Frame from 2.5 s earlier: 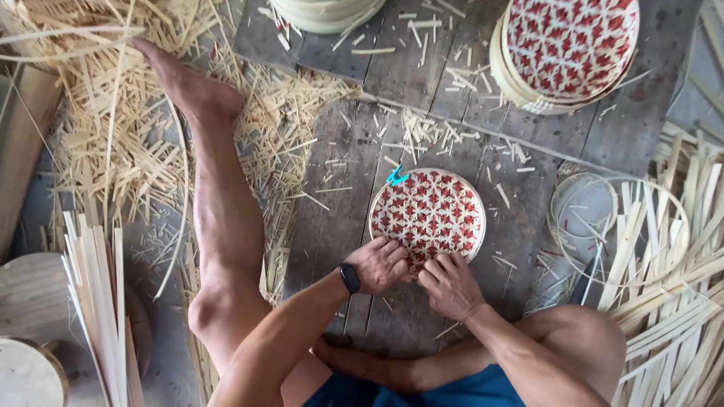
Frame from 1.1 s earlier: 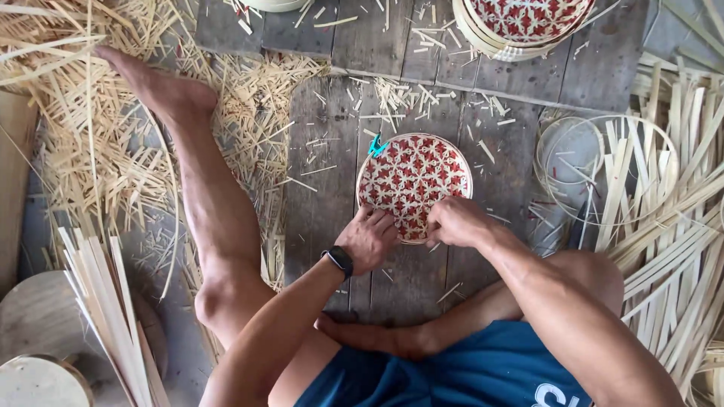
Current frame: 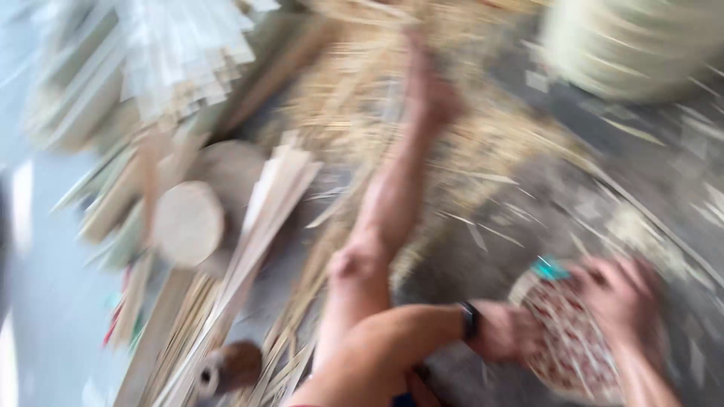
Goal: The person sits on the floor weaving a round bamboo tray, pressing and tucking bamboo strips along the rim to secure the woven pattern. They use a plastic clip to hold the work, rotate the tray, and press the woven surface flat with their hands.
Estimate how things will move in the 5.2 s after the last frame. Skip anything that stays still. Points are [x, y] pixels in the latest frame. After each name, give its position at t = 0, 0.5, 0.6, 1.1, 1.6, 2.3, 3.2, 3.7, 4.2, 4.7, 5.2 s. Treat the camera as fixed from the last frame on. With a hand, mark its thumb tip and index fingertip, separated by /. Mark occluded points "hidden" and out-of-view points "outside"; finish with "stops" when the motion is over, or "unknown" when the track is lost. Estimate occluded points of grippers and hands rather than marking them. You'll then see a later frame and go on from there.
round red-patterned woven bamboo tray: [571, 333] [563, 336] [561, 336] [553, 339] [565, 341] [538, 334] [553, 321] [552, 321] [549, 335] [542, 332] [551, 322]
teal plastic clip: [550, 269] [550, 269] [550, 269] [550, 269] [550, 269] [550, 269] [550, 269] [550, 269] [550, 269] [502, 281] [524, 282]
left hand: [527, 166]/[529, 155] [453, 113]/[429, 42] [455, 69]/[451, 50] [398, 60]/[417, 67] [409, 52]/[409, 61] [494, 367]/[492, 355] [497, 352]/[505, 346] [495, 354]/[497, 341] [495, 364]/[491, 342] [492, 364]/[486, 341] [491, 343]/[501, 339]

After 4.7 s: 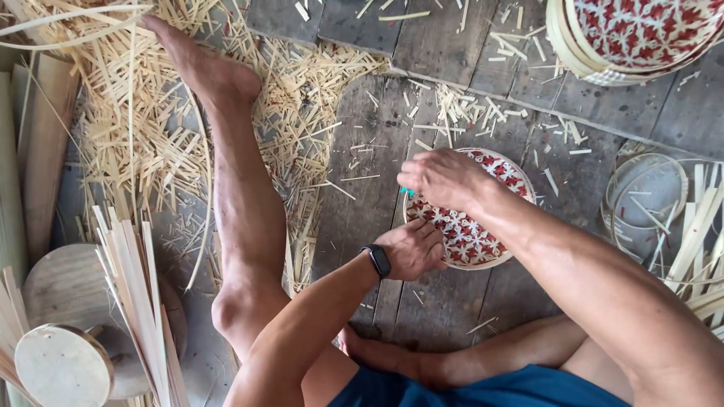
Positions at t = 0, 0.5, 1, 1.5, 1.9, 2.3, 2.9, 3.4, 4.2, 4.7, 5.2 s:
round red-patterned woven bamboo tray: [469, 209] [473, 195] [475, 187] [471, 189] [467, 186] [466, 181] [466, 178] [462, 177] [466, 178] [469, 177] [493, 170]
teal plastic clip: [407, 190] [415, 185] [415, 185] [415, 185] [415, 185] [415, 185] [415, 185] [415, 185] [415, 185] [415, 185] [424, 143]
left hand: [444, 267]/[428, 250] [435, 247]/[441, 238] [430, 254]/[442, 241] [424, 247]/[436, 241] [424, 238]/[429, 235] [432, 229]/[436, 226] [422, 215]/[441, 211] [421, 215]/[432, 211] [428, 235]/[441, 217] [427, 234]/[443, 218] [464, 243]/[469, 225]
right hand: [419, 169]/[423, 182] [446, 266]/[454, 234] [457, 252]/[457, 250] [454, 253]/[454, 249] [453, 248]/[459, 243] [470, 230]/[461, 229] [454, 227]/[462, 227] [452, 221]/[463, 222] [458, 221]/[466, 218] [466, 251]/[462, 238] [485, 240]/[491, 228]

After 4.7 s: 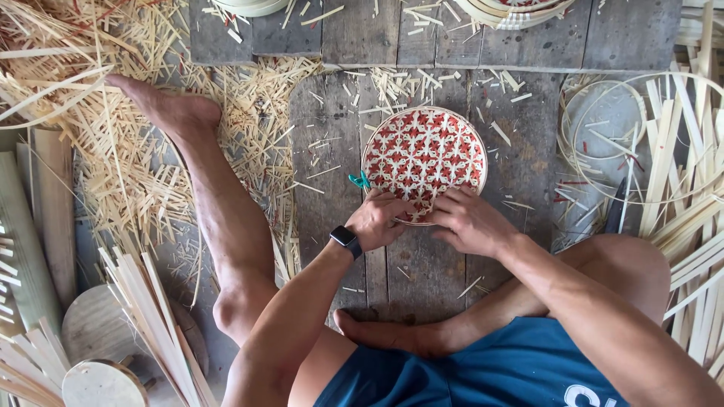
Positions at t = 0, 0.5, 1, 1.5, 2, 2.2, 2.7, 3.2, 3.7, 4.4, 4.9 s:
round red-patterned woven bamboo tray: [424, 166] [429, 155] [426, 164] [417, 179] [423, 187] [427, 195] [426, 238] [426, 234] [428, 228] [430, 215] [425, 217]
teal plastic clip: [359, 181] [360, 145] [353, 151] [358, 165] [364, 169] [369, 182] [416, 177] [458, 137] stops
left hand: [400, 229]/[410, 210] [420, 228]/[418, 210] [419, 222]/[417, 214] [418, 252]/[431, 228] [427, 252]/[433, 229] [378, 213]/[364, 204] [386, 196]/[386, 181] [392, 193]/[396, 175] [392, 187]/[397, 171] [381, 232]/[374, 222] [454, 276]/[459, 247]
right hand: [435, 237]/[428, 225] [439, 221]/[440, 209] [434, 218]/[448, 213] [465, 201]/[471, 197] [470, 207]/[477, 209] [476, 208]/[486, 199] [421, 203]/[423, 158] [431, 184]/[429, 168] [448, 168]/[432, 165] [483, 222]/[493, 210] [481, 213]/[485, 206]

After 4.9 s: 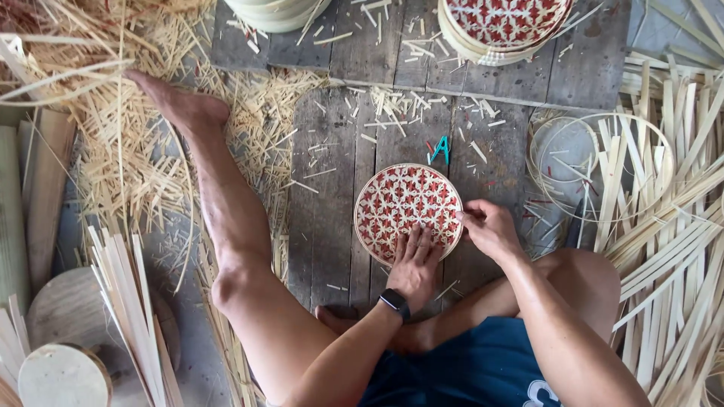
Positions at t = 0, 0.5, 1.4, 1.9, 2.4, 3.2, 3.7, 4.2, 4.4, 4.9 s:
round red-patterned woven bamboo tray: [408, 216] [412, 217] [415, 232] [421, 224] [429, 229] [429, 226] [422, 218] [425, 211] [423, 208] [420, 224]
left hand: [433, 271]/[438, 244] [385, 237]/[375, 218] [375, 201]/[367, 197] [376, 243]/[373, 227] [404, 286]/[408, 263] [389, 248]/[375, 233] [371, 237]/[353, 217] [419, 267]/[414, 258] [417, 261]/[410, 256] [421, 262]/[415, 245]
right hand: [459, 214]/[462, 209] [464, 223]/[479, 197] [413, 182]/[422, 174] [467, 237]/[481, 238] [440, 282]/[442, 263] [481, 239]/[499, 218] [484, 251]/[483, 228] [435, 268]/[443, 256] [439, 264]/[443, 257] [468, 236]/[480, 225]

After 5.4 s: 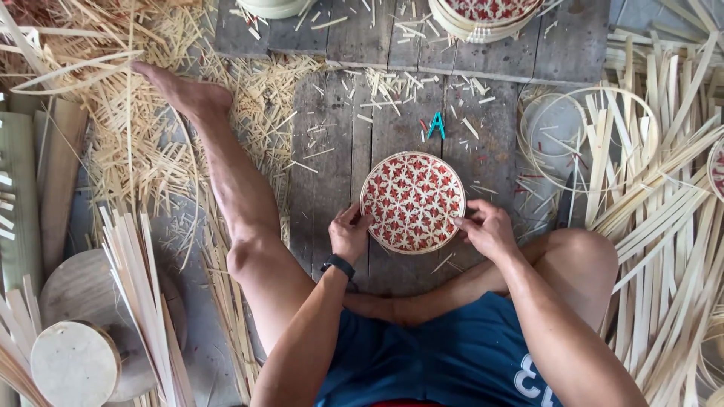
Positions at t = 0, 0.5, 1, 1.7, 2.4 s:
round red-patterned woven bamboo tray: [413, 202] [403, 201] [405, 198] [412, 220] [414, 216]
left hand: [371, 218]/[361, 201] [405, 255]/[408, 248] [407, 248]/[403, 249] [368, 217]/[347, 209] [358, 206]/[369, 218]
right hand: [457, 219]/[464, 205] [440, 247]/[438, 231] [424, 245]/[431, 236] [458, 209]/[471, 204] [483, 196]/[469, 207]

